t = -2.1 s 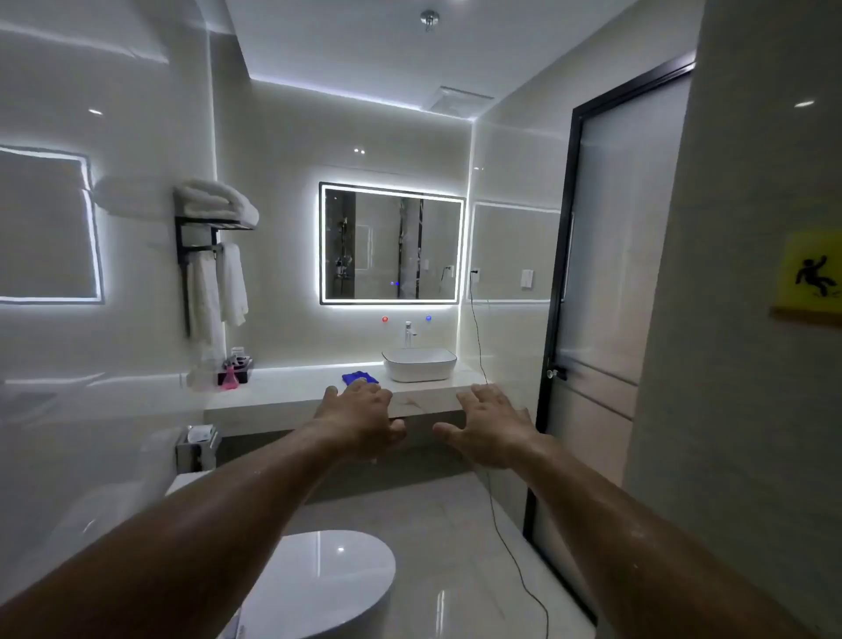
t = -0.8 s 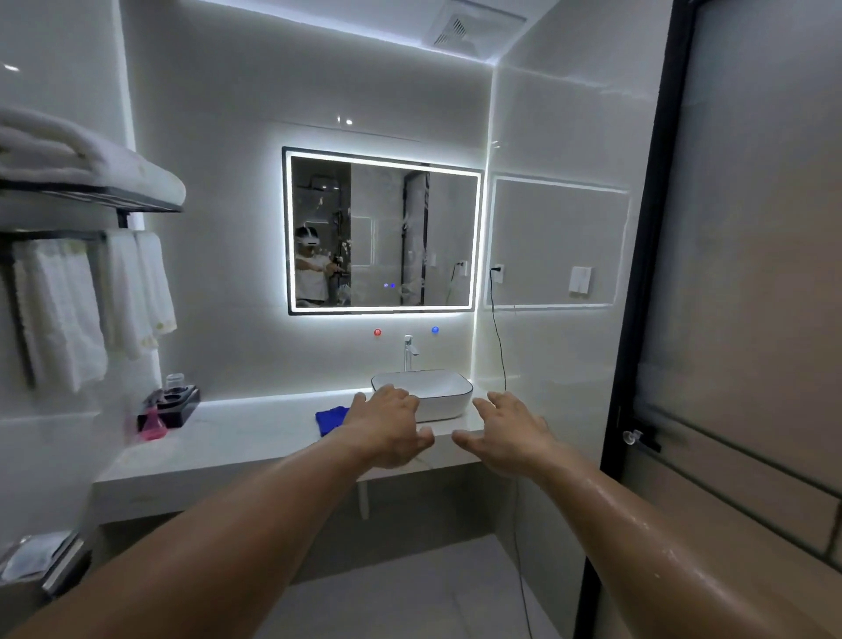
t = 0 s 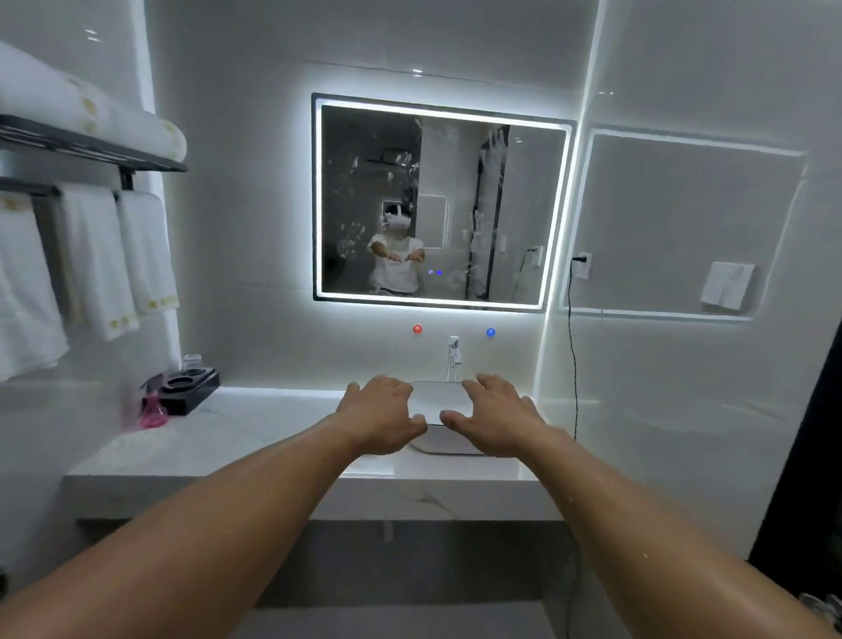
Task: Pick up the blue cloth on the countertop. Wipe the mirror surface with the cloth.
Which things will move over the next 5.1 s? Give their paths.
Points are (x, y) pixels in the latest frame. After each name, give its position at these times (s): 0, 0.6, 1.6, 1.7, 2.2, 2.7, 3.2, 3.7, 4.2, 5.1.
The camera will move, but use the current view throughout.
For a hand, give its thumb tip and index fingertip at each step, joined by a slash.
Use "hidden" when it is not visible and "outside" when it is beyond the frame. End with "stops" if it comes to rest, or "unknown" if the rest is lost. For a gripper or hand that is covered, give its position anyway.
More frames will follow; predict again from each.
blue cloth: (348, 432) (348, 432) (348, 432) (348, 432) (348, 432) (351, 432) (353, 417) (337, 346) (325, 286) (325, 275)
left hand: (423, 415)/(409, 384) (372, 343)/(364, 330) (351, 354)/(345, 350) (347, 362)/(341, 359) (344, 395)/(343, 394) (342, 425)/(342, 421) (340, 415)/(340, 413) (330, 352)/(330, 351) (325, 282)/(324, 281) (320, 271)/(319, 268)
right hand: (442, 409)/(464, 375) (390, 345)/(405, 327) (357, 359)/(366, 350) (353, 366)/(363, 359) (350, 410)/(359, 405) (353, 429)/(357, 428) (356, 415)/(354, 418) (346, 355)/(346, 355) (347, 287)/(344, 286) (317, 293)/(332, 277)

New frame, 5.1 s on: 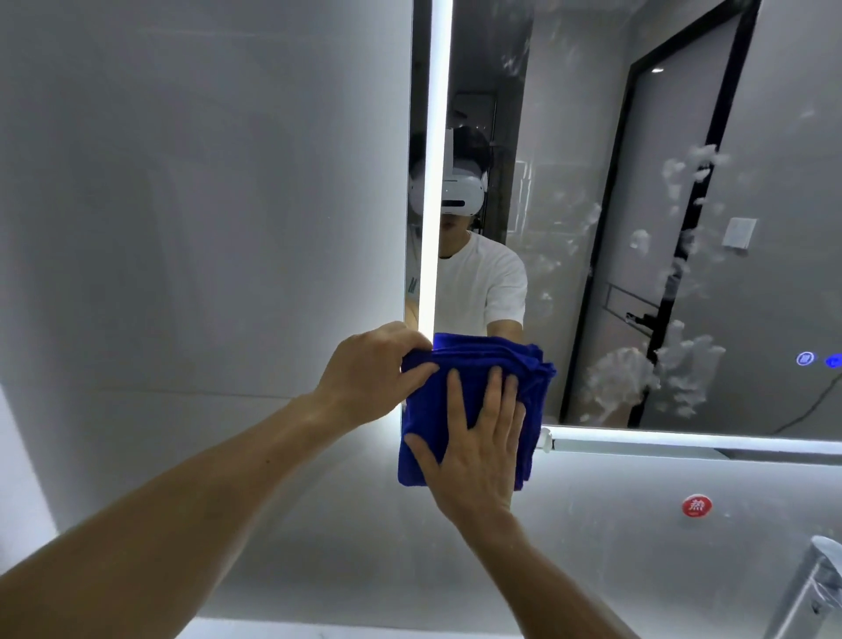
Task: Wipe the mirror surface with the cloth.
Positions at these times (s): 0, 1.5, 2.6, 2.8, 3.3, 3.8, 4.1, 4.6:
blue cloth: (474, 415) (477, 372) (480, 349) (498, 245) (489, 311) (476, 290) (481, 269) (486, 148)
left hand: (430, 361)/(427, 351) (381, 267)/(364, 201) (363, 252)/(346, 182) (358, 239)/(339, 169) (365, 219)/(349, 148) (368, 144)/(355, 68) (378, 124)/(363, 44) (384, 59)/outside
right hand: (417, 428)/(463, 372) (445, 402)/(427, 354) (454, 369)/(446, 313) (455, 252)/(477, 184) (451, 329)/(452, 270) (439, 316)/(445, 259) (447, 290)/(456, 228) (435, 179)/(455, 105)

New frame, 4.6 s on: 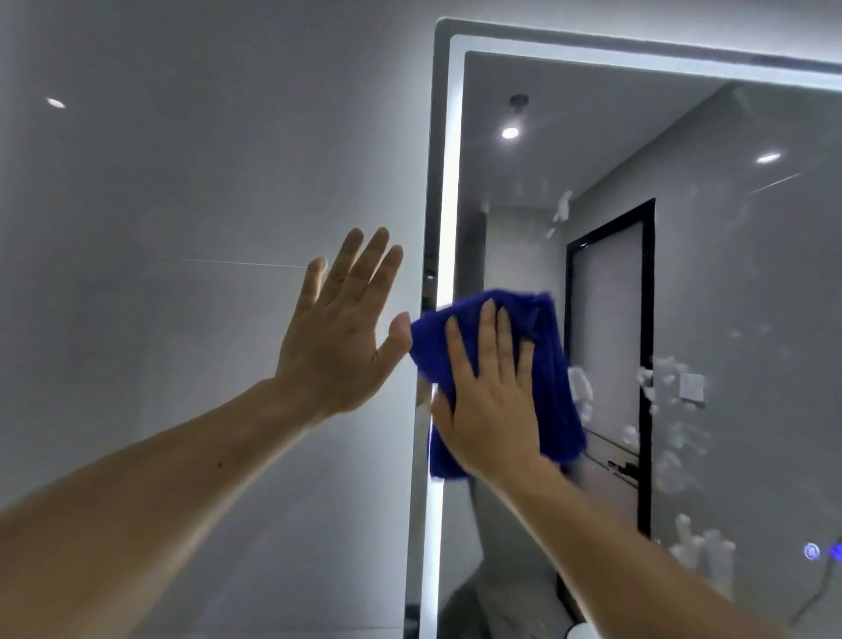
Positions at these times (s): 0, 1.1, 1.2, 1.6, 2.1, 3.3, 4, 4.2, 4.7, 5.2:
blue cloth: (500, 379) (509, 382) (516, 346) (515, 208) (535, 215) (506, 80) (527, 128) (517, 139) (495, 301) (485, 435)
left hand: (410, 306)/(398, 244) (411, 243)/(397, 180) (409, 231)/(396, 168) (404, 196)/(390, 130) (419, 175)/(402, 108) (412, 127)/(396, 54) (400, 138)/(381, 73) (400, 155)/(385, 91) (403, 222)/(389, 163) (422, 285)/(407, 223)
right hand: (443, 384)/(459, 323) (468, 394)/(464, 346) (470, 346)/(473, 295) (458, 200)/(483, 138) (489, 200)/(507, 141) (462, 66)/(464, 4) (488, 109)/(500, 49) (466, 130)/(475, 68) (440, 304)/(440, 251) (439, 445)/(435, 383)

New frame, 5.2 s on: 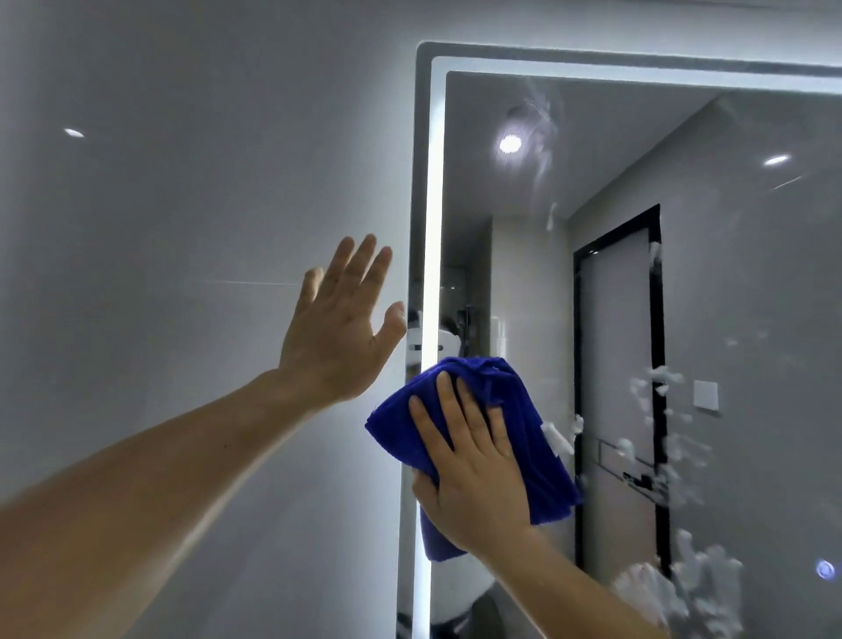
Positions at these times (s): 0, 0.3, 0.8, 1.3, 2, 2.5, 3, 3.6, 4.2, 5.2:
blue cloth: (474, 451) (470, 516) outside outside (610, 634) (585, 577) (599, 410) (605, 520) (593, 492) (611, 324)
left hand: (401, 301)/(388, 241) (399, 378)/(386, 316) (403, 470)/(389, 406) (457, 490)/(447, 424) (496, 463)/(480, 393) (490, 424)/(478, 355) (509, 399)/(491, 335) (495, 400)/(475, 337) (489, 375)/(469, 318) (506, 323)/(488, 265)
right hand: (426, 462)/(423, 398) (420, 529)/(419, 463) outside/(398, 632) outside/(522, 595) outside/(553, 573) (537, 591)/(540, 519) (548, 403)/(570, 345) (559, 529)/(550, 460) (544, 513)/(528, 445) (560, 329)/(562, 272)

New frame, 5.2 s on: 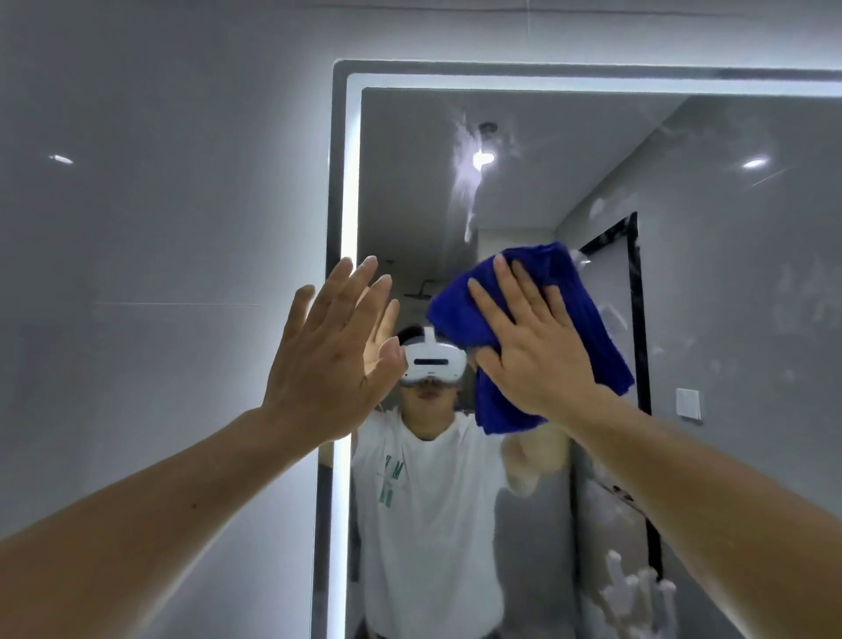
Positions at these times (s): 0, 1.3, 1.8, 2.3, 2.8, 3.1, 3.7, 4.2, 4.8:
blue cloth: (529, 333) (492, 282) (495, 174) (517, 163) (477, 170) (513, 196) (491, 196) (493, 336) (497, 518)
left hand: (399, 337)/(388, 278) (397, 236)/(380, 202) (388, 201)/(381, 171) (401, 189)/(391, 160) (395, 176)/(386, 142) (391, 171)/(380, 143) (384, 184)/(376, 151) (409, 307)/(396, 267) (418, 427)/(397, 378)
right hand: (479, 340)/(479, 282) (437, 285)/(430, 240) (450, 149)/(466, 97) (472, 143)/(482, 91) (431, 180)/(408, 133) (474, 209)/(444, 166) (441, 208)/(420, 154) (440, 356)/(415, 303) (447, 547)/(420, 483)

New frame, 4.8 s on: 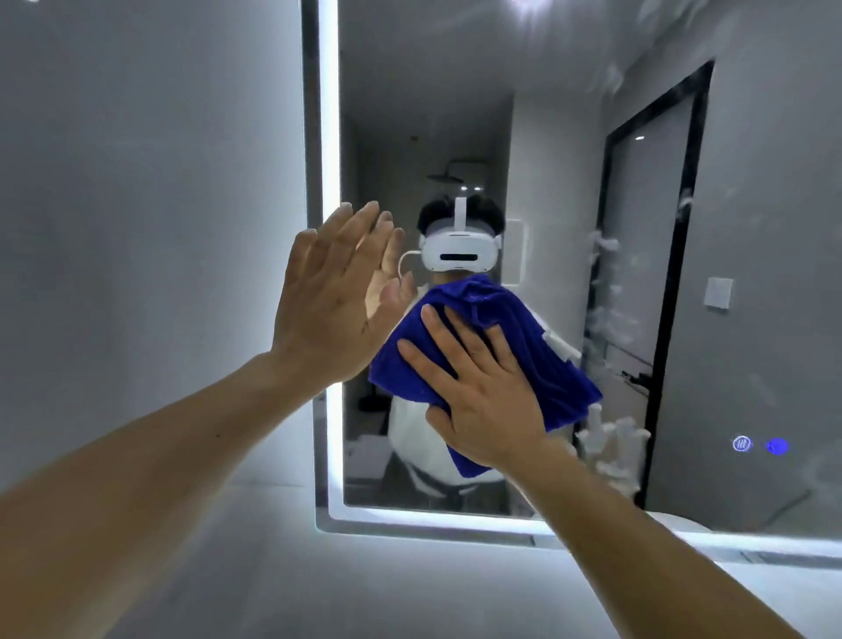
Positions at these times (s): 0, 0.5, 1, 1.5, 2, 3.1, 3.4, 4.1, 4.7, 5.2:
blue cloth: (484, 369) (478, 455) (522, 530) (599, 450) (598, 518) (596, 329) (583, 445) (577, 364) (591, 198) (628, 141)
left hand: (401, 271)/(384, 224) (422, 347)/(421, 296) (434, 362)/(429, 308) (497, 347)/(494, 291) (503, 345)/(495, 289) (481, 281)/(469, 221) (488, 285)/(479, 220) (486, 238)/(471, 165) (495, 175)/(489, 97) (483, 134)/(475, 61)
right hand: (435, 392)/(410, 335) (429, 481)/(408, 430) (492, 583)/(450, 532) (548, 460)/(540, 403) (554, 541)/(532, 484) (539, 327)/(564, 260) (538, 458)/(530, 397) (529, 373)/(530, 304) (531, 195)/(551, 121) (575, 126)/(614, 39)

